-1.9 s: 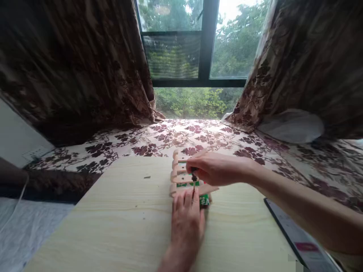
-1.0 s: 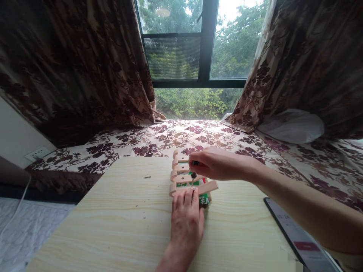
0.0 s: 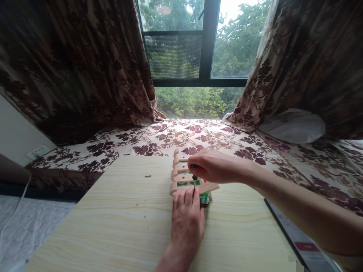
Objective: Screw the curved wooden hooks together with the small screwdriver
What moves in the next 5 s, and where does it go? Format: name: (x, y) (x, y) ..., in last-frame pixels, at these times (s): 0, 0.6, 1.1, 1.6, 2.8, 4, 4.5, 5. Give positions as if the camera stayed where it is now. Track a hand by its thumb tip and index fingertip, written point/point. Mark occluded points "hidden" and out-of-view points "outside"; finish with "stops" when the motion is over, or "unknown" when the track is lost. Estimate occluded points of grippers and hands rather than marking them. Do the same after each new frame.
right hand: (194, 169)/(197, 175) (188, 165)/(190, 167) (190, 168)/(192, 168) (191, 168)/(192, 170) (192, 171)/(193, 174) (193, 171)/(194, 172) stops

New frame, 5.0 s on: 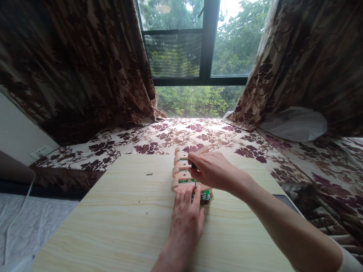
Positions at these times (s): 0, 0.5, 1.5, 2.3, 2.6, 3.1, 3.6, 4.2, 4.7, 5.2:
right hand: (194, 168)/(194, 168) (196, 168)/(194, 168) (195, 168)/(196, 170) (193, 167)/(195, 166) (194, 167)/(196, 169) (191, 166)/(195, 167) (192, 168)/(197, 170) (193, 164)/(195, 164) (191, 167)/(193, 168) (192, 167)/(188, 164)

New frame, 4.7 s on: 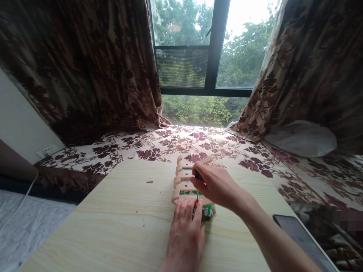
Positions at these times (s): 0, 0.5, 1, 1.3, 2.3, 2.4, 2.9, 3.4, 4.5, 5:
left hand: (196, 225)/(203, 203) (202, 216)/(197, 203) (194, 220)/(197, 207) (199, 221)/(201, 206) (203, 222)/(201, 203) stops
right hand: (194, 179)/(196, 180) (196, 179)/(191, 175) (193, 180)/(187, 171) (194, 180)/(190, 174) (199, 185)/(199, 184) (198, 184)/(201, 183) (198, 182)/(199, 181) (198, 181)/(200, 181) (195, 182)/(192, 178) (198, 180)/(195, 174)

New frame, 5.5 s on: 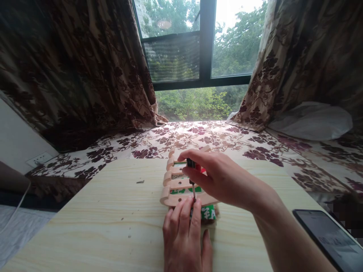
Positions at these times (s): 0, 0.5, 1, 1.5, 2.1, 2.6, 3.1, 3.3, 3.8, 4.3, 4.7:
right hand: (186, 172)/(180, 167) (183, 169)/(181, 171) (184, 170)/(194, 174) (184, 167)/(193, 170) (185, 169)/(190, 172) (185, 172)/(189, 175) (186, 168)/(189, 172) (184, 169)/(192, 171) (188, 167)/(198, 169) (187, 168)/(196, 169) (187, 166)/(198, 172)

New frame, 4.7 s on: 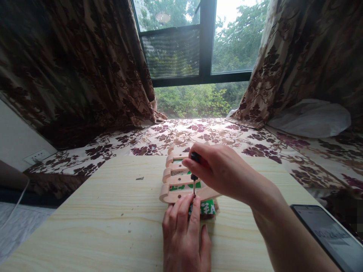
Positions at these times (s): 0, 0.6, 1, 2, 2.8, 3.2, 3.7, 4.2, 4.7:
right hand: (187, 162)/(197, 168) (187, 167)/(189, 169) (189, 163)/(196, 167) (186, 164)/(193, 168) (186, 162)/(194, 166) (184, 166)/(192, 171) (185, 164)/(192, 169) (184, 164)/(193, 170) (187, 157)/(196, 165)

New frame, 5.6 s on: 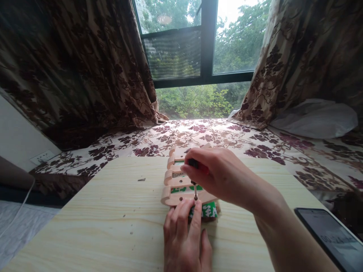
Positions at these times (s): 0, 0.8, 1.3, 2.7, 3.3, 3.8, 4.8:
right hand: (185, 168)/(192, 173) (185, 173)/(189, 176) (188, 170)/(190, 174) (189, 165)/(193, 169) (188, 166)/(193, 168) (185, 167)/(196, 169) (189, 158)/(202, 163)

